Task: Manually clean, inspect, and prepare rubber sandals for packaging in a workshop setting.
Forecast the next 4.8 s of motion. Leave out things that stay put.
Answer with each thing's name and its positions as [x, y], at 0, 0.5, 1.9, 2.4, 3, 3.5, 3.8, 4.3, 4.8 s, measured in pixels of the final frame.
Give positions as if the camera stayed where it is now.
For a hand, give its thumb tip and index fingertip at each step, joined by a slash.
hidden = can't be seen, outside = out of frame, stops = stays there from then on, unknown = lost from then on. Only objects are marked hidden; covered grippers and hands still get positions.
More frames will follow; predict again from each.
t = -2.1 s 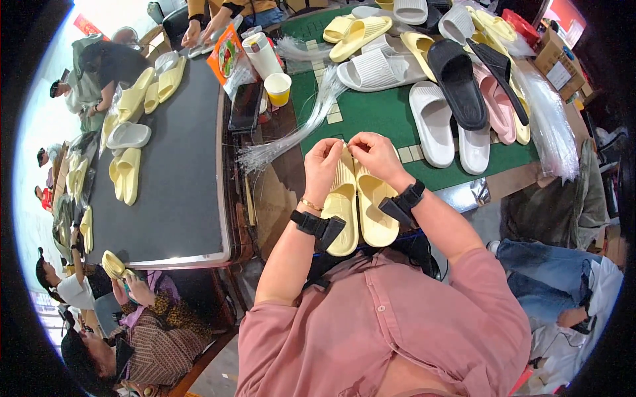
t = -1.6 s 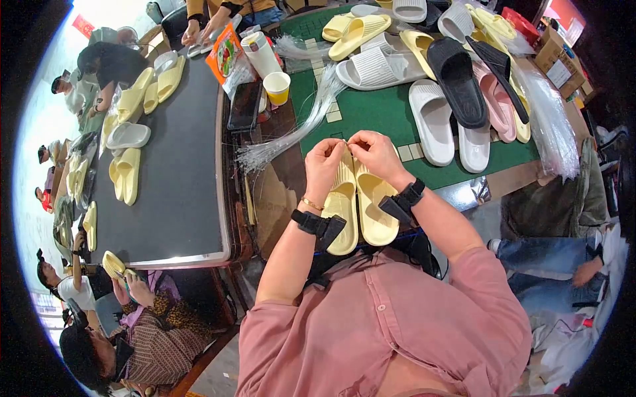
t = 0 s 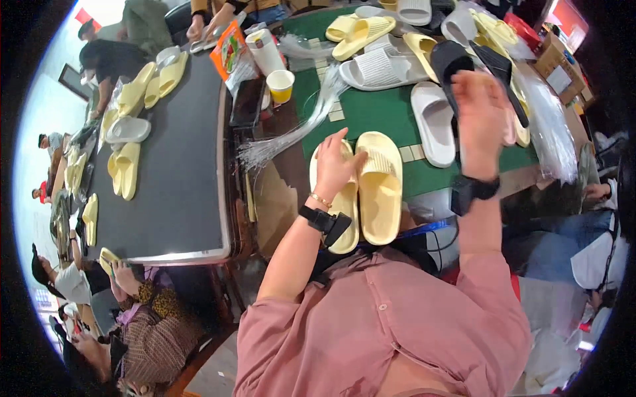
yellow rubber sandal: [380, 187] [383, 184] [416, 69] stops
left hand: [365, 154]/[348, 128] [329, 143]/[328, 139] [322, 192]/[318, 194] [323, 185]/[315, 196] [372, 242]/[391, 243] [484, 359]/[531, 371] outside [230, 172]/[229, 147] [168, 189]/[153, 180]
right hand: [464, 81]/[460, 79] [364, 209]/[380, 201] [382, 140]/[388, 142] [384, 150]/[388, 153] [380, 153]/[385, 155] [382, 154]/[387, 156] [383, 150]/[387, 151] [389, 150]/[395, 153] [390, 148]/[396, 151]

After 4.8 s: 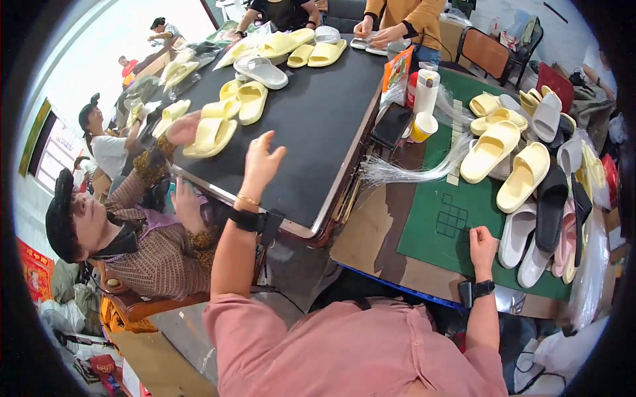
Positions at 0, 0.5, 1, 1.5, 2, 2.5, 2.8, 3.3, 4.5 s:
yellow rubber sandal: [206, 129] [206, 129] [265, 110] [263, 113] [269, 119] [326, 112] [439, 195] [452, 218] [416, 233]
yellow rubber sandal: [214, 141] [214, 141] [261, 140] [268, 148] [283, 150] [314, 148] [402, 210] [472, 237] [452, 238]
left hand: [282, 149]/[271, 132] [234, 141]/[225, 126] [245, 128]/[247, 111] [253, 126]/[243, 110] [274, 134]/[273, 130] [298, 127]/[301, 122] [379, 173]/[387, 165] [439, 243]/[436, 206] [397, 229]/[400, 216]
right hand: [473, 230]/[475, 234] [471, 229]/[473, 234] [465, 229]/[468, 233] [464, 228]/[465, 232] [465, 227]/[466, 231] [464, 230]/[465, 234] [467, 229]/[468, 233] [486, 229]/[482, 231] [455, 242]/[460, 247]

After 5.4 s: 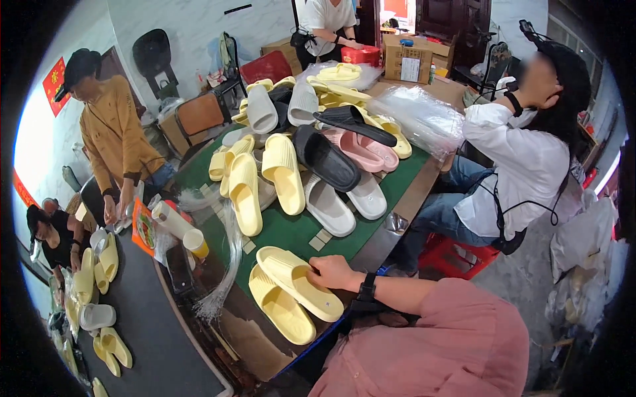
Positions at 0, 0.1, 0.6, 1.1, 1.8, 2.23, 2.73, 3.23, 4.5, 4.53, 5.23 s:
yellow rubber sandal: [298, 283] [299, 283] [297, 283] [296, 281] [299, 278] [307, 278] [313, 290] stops
thin clear plastic tie: hidden hidden hidden hidden hidden hidden hidden hidden [254, 327] [247, 330] [309, 335]
left hand: outside/[177, 372] outside/[177, 373] outside/[178, 376] outside/[176, 369] [247, 350]/[233, 346] [274, 313]/[255, 303] [282, 331]/[267, 322] [330, 309]/[324, 302] [283, 329]/[288, 330] [276, 331]/[280, 332] [265, 333]/[270, 330]
right hand: [309, 272]/[316, 270] [309, 272]/[316, 269] [307, 272]/[315, 269] [306, 269]/[315, 267] [310, 266]/[317, 264] [317, 264]/[326, 261] [323, 280]/[332, 275] [297, 294]/[300, 298] [306, 282]/[301, 287] [305, 283]/[300, 288] [338, 325]/[339, 327]

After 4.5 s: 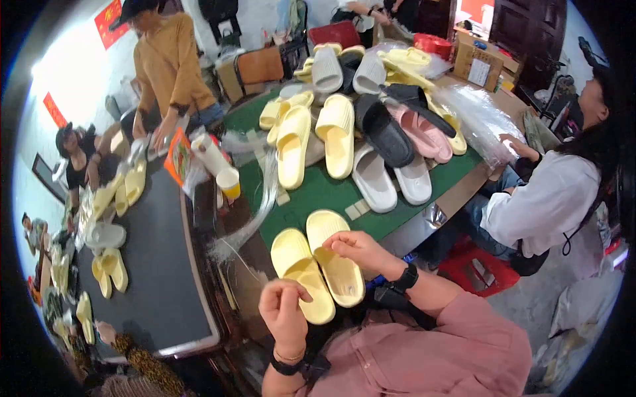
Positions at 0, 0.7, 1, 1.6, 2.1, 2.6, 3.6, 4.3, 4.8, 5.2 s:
thin clear plastic tie: [258, 275] [319, 299] [312, 307] [315, 304] [335, 313] [341, 324] [321, 272] [316, 243] [316, 241] [309, 226]
left hand: [288, 284]/[292, 286] [276, 285]/[281, 283] [276, 286]/[283, 288] [280, 284]/[286, 283] [314, 305]/[317, 310] [320, 320]/[320, 327] [271, 261]/[266, 259] [275, 234]/[273, 232] [276, 233]/[274, 232] [285, 225]/[283, 223]
right hand: [333, 245]/[325, 249] [352, 298]/[352, 300] [342, 304]/[338, 304] [339, 306]/[337, 310] [353, 288]/[349, 284] [354, 314]/[354, 310] [348, 251]/[343, 247] [342, 208]/[337, 211] [346, 210]/[343, 210] [332, 204]/[329, 200]

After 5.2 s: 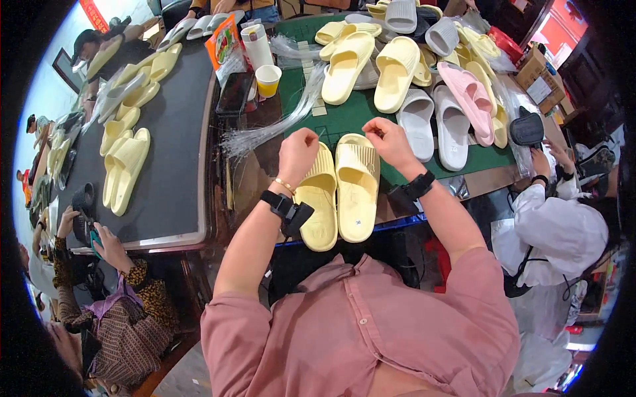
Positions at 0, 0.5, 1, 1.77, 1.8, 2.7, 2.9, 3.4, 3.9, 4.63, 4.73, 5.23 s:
yellow rubber sandal: [128, 171] [128, 171] [128, 171] [128, 171] [128, 171] [128, 171] [128, 171] [128, 171] [128, 171] [136, 164] [139, 162] [139, 170]
left hand: [313, 140]/[311, 137] [329, 143]/[327, 140] [330, 144]/[329, 140] [330, 144]/[330, 140] [330, 144]/[330, 140] [337, 141]/[336, 140] [340, 141]/[339, 140] [331, 145]/[331, 142] [328, 148]/[326, 146] [128, 177]/[118, 174] [128, 174]/[118, 172] [121, 169]/[118, 173]
right hand: [369, 134]/[367, 130] [343, 140]/[341, 136] [344, 140]/[339, 129] [342, 141]/[339, 130] [342, 141]/[339, 130] [347, 139]/[346, 135] [350, 139]/[348, 137] [340, 141]/[339, 138] [336, 146]/[336, 145] [389, 116]/[386, 117] [411, 113]/[407, 114] [386, 140]/[383, 138]

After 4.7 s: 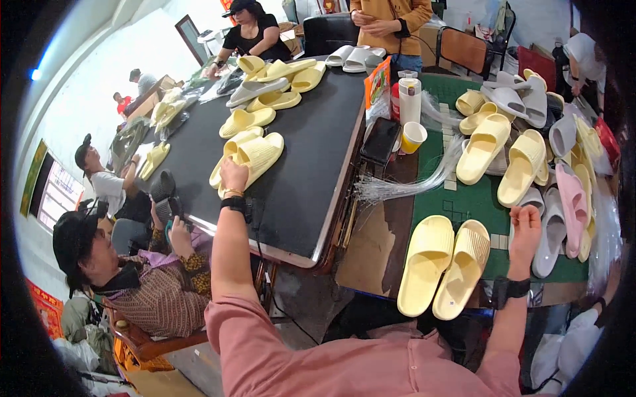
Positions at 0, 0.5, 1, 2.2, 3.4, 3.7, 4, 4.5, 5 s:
yellow rubber sandal: [462, 269] [462, 269] [462, 269] [505, 236] [563, 216] stops
yellow rubber sandal: [233, 152] [239, 148] [279, 164] [406, 226] [439, 248] stops
yellow rubber sandal: [256, 159] [252, 164] [296, 202] [417, 273] [470, 268] [483, 261] stops
thin clear plastic tie: hidden hidden hidden hidden hidden hidden hidden [437, 281] [407, 313]
left hand: [240, 164]/[230, 157] [234, 155]/[229, 157] [271, 188]/[265, 185] [391, 255]/[389, 247] [430, 265]/[433, 248] [456, 302]/[459, 297] [452, 299]/[454, 297] [427, 262]/[431, 266] [406, 283]/[398, 290]
right hand: [523, 209]/[520, 210] [494, 230]/[493, 227] [469, 216]/[472, 217] [518, 233]/[527, 212] [487, 263]/[491, 254] [473, 269]/[469, 267] [469, 271]/[463, 270] [453, 293]/[453, 288] [427, 319]/[430, 317]

